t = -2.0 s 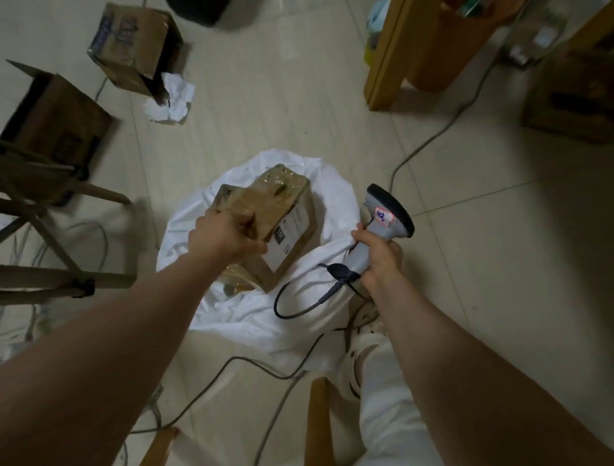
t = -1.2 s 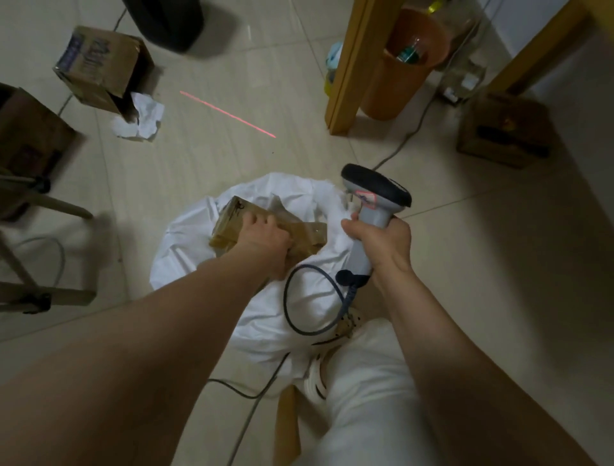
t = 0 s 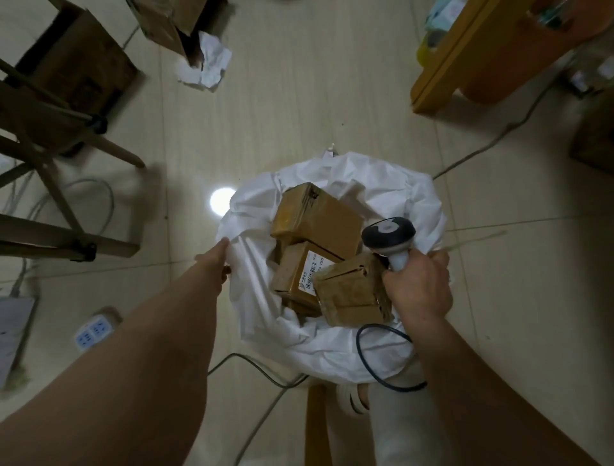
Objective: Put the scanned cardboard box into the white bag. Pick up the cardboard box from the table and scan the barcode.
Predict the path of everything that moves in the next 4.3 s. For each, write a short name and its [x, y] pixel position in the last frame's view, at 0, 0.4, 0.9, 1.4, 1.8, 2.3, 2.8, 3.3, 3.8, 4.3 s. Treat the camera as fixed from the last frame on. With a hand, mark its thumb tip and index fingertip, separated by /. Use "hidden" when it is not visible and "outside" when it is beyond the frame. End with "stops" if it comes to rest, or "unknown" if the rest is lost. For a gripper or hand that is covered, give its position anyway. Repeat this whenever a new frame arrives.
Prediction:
grey barcode scanner: [391, 244] [417, 238] [555, 185] outside outside [537, 281] outside hidden hidden hidden
white woven bag: [328, 264] [347, 264] hidden hidden hidden outside hidden hidden hidden hidden
left hand: [229, 239]/[221, 256] [253, 218]/[256, 221] [249, 118]/[230, 104] [233, 152]/[213, 126] [244, 77]/[192, 51] [257, 227]/[219, 210] [518, 283]/[549, 171] unknown
right hand: [389, 268]/[402, 263] [400, 261]/[421, 261] [513, 236]/[528, 228] [569, 285]/[589, 274] outside [488, 283]/[503, 297] outside unknown

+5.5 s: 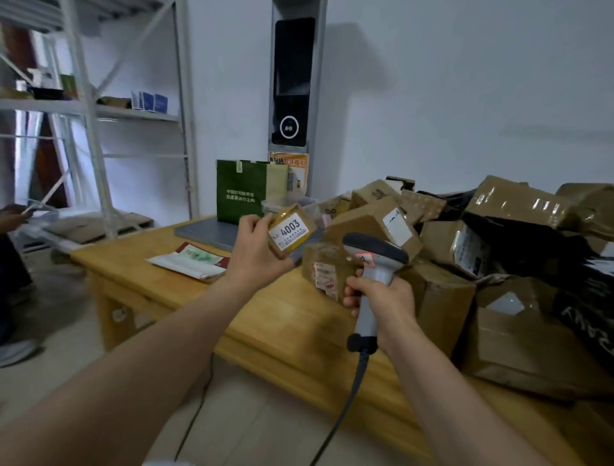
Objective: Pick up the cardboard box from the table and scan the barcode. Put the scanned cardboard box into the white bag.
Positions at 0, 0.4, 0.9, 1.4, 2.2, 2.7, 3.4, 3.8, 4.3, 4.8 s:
grey barcode scanner: [374, 267] [333, 330] [338, 356] [307, 356] [262, 360] [223, 357] [199, 372] [175, 429] [180, 430] [300, 383]
small cardboard box labelled 4003: [291, 230] [259, 315] [246, 309] [208, 311] [212, 311] [165, 331] [130, 353] outside hidden hidden
left hand: [291, 261]/[267, 212] [264, 353]/[231, 284] [245, 324]/[222, 320] [205, 326]/[188, 335] [183, 331]/[159, 322] [135, 349]/[104, 327] [108, 363]/[89, 362] outside outside [251, 355]/[232, 332]
right hand: [347, 281]/[351, 279] [308, 349]/[312, 348] [310, 377]/[313, 378] [284, 377]/[288, 381] [238, 392]/[250, 392] [201, 393]/[211, 388] [177, 408]/[188, 397] outside outside [272, 412]/[277, 412]

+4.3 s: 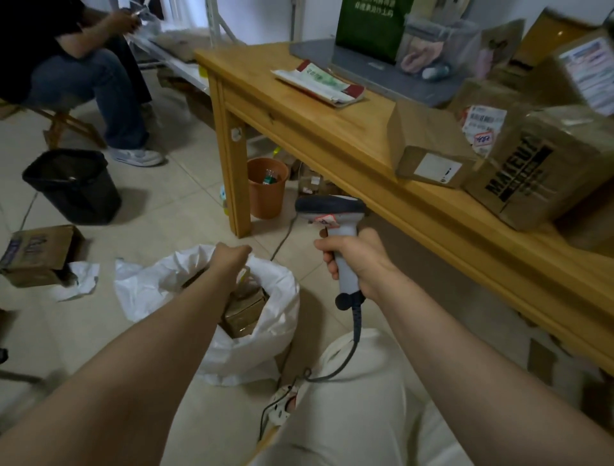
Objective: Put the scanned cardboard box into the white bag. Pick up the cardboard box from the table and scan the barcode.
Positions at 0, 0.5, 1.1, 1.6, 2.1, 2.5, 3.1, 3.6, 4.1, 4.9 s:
grey barcode scanner: [337, 223] [502, 205] [536, 204] [482, 192] [465, 186] [472, 175] [479, 160] [471, 153] [403, 173] [318, 238]
flat cardboard box with white labels: [431, 144] [431, 144] [415, 139] [369, 123] [357, 129] [352, 114] [348, 110] [334, 108] [268, 146] [242, 298]
left hand: [249, 248]/[232, 250] [414, 176]/[390, 151] [401, 178]/[429, 116] [365, 142]/[346, 131] [349, 162]/[323, 146] [338, 161]/[308, 139] [332, 158]/[298, 135] [318, 156]/[285, 134] [268, 174]/[229, 159] [239, 272]/[219, 248]
right hand: [316, 247]/[323, 246] [456, 225]/[464, 226] [491, 217]/[500, 216] [443, 207]/[447, 207] [427, 202]/[433, 207] [422, 185]/[435, 195] [427, 162]/[439, 174] [417, 156]/[426, 168] [361, 183]/[370, 192] [295, 251]/[300, 255]

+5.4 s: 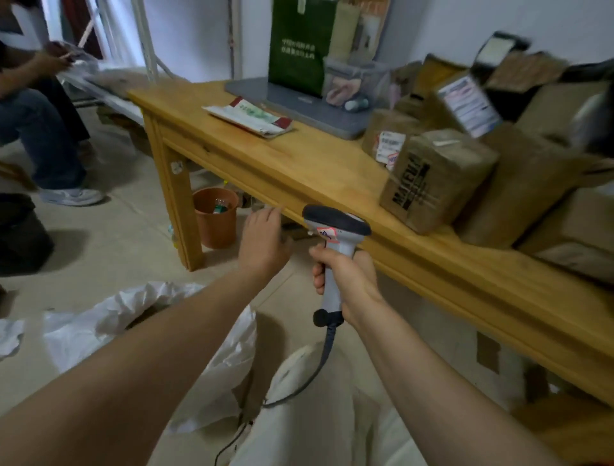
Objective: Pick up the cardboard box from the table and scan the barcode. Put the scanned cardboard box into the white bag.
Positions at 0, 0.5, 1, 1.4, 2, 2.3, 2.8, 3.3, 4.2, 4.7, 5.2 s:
grey barcode scanner: [336, 238] [485, 237] [460, 227] [426, 218] [427, 203] [435, 184] [431, 177] [419, 172] [325, 208] [227, 264] [221, 273]
printed cardboard box marked 4-3-11: [436, 180] [435, 169] [365, 163] [350, 181] [341, 142] [327, 135] [313, 135] [302, 135] [233, 168] [152, 309] [102, 344]
left hand: [289, 237]/[284, 205] [467, 184]/[404, 113] [372, 198]/[334, 128] [345, 156]/[345, 179] [336, 165]/[313, 151] [326, 169]/[297, 139] [311, 165]/[285, 139] [296, 164]/[263, 139] [218, 191]/[214, 190] [165, 289]/[136, 302] [140, 338]/[124, 315]
right hand: [312, 253]/[316, 259] [444, 243]/[446, 244] [425, 232]/[427, 233] [395, 224]/[396, 227] [391, 210]/[393, 217] [391, 189]/[398, 200] [382, 184]/[394, 193] [370, 180]/[380, 189] [282, 219]/[294, 226] [208, 285]/[212, 282] [206, 292]/[208, 288]

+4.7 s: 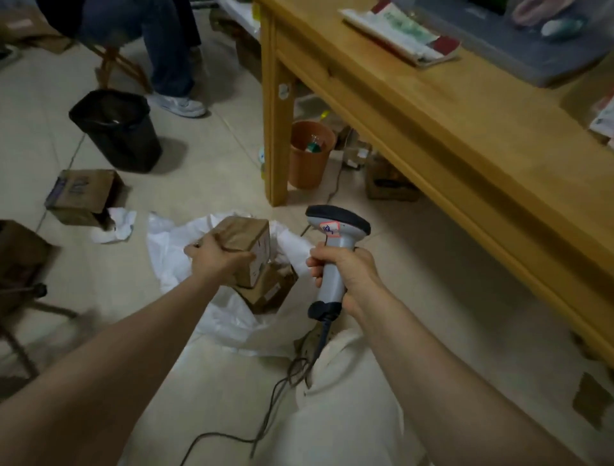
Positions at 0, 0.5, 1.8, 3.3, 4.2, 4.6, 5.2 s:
grey barcode scanner: [337, 235] [318, 236] outside outside outside outside outside
printed cardboard box marked 4-3-11: [240, 250] [187, 267] hidden hidden [210, 265] stops
left hand: [258, 239]/[226, 240] [224, 270]/[212, 243] outside outside outside/[605, 137] [612, 204]/[571, 112] [586, 190]/[547, 100]
right hand: [310, 255]/[314, 252] [299, 252]/[302, 249] outside outside outside outside outside

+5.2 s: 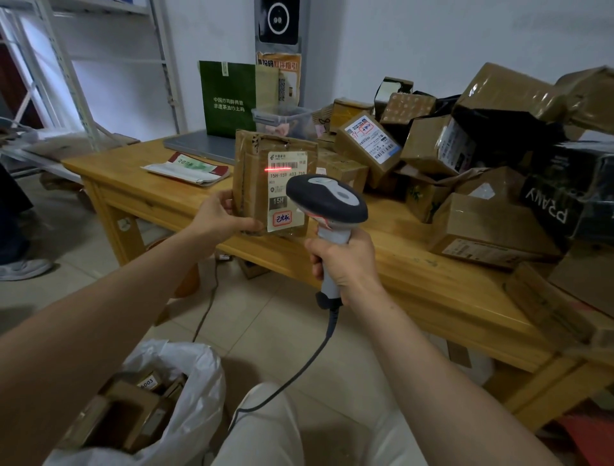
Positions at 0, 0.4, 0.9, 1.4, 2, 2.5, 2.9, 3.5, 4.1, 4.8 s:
grey barcode scanner: [330, 214] [318, 211] [241, 257] [191, 316] [218, 358] [224, 375] [221, 374] [192, 343] [184, 349] [113, 289]
white woven bag: [146, 405] [146, 405] [146, 405] [146, 405] [146, 405] [137, 378] [137, 374] [122, 375] [106, 390] [63, 386]
tall cardboard box with red-edged sticker: [274, 184] [262, 184] [128, 231] [117, 380] [137, 390] [154, 373] [153, 371] [177, 384] [158, 385] [158, 385]
left hand: [262, 229]/[239, 195] [250, 232]/[228, 199] [154, 269]/[115, 265] [129, 392]/[109, 396] [140, 409]/[126, 402] [157, 400]/[138, 375] [156, 394]/[137, 376] [177, 383]/[174, 382] outside outside
right hand: [307, 244]/[314, 238] [295, 240]/[303, 236] [221, 288]/[228, 287] [175, 343]/[182, 338] [199, 368]/[204, 369] [208, 385]/[216, 391] [205, 382]/[215, 386] [188, 364]/[192, 357] [180, 369]/[185, 363] [110, 312]/[112, 297]

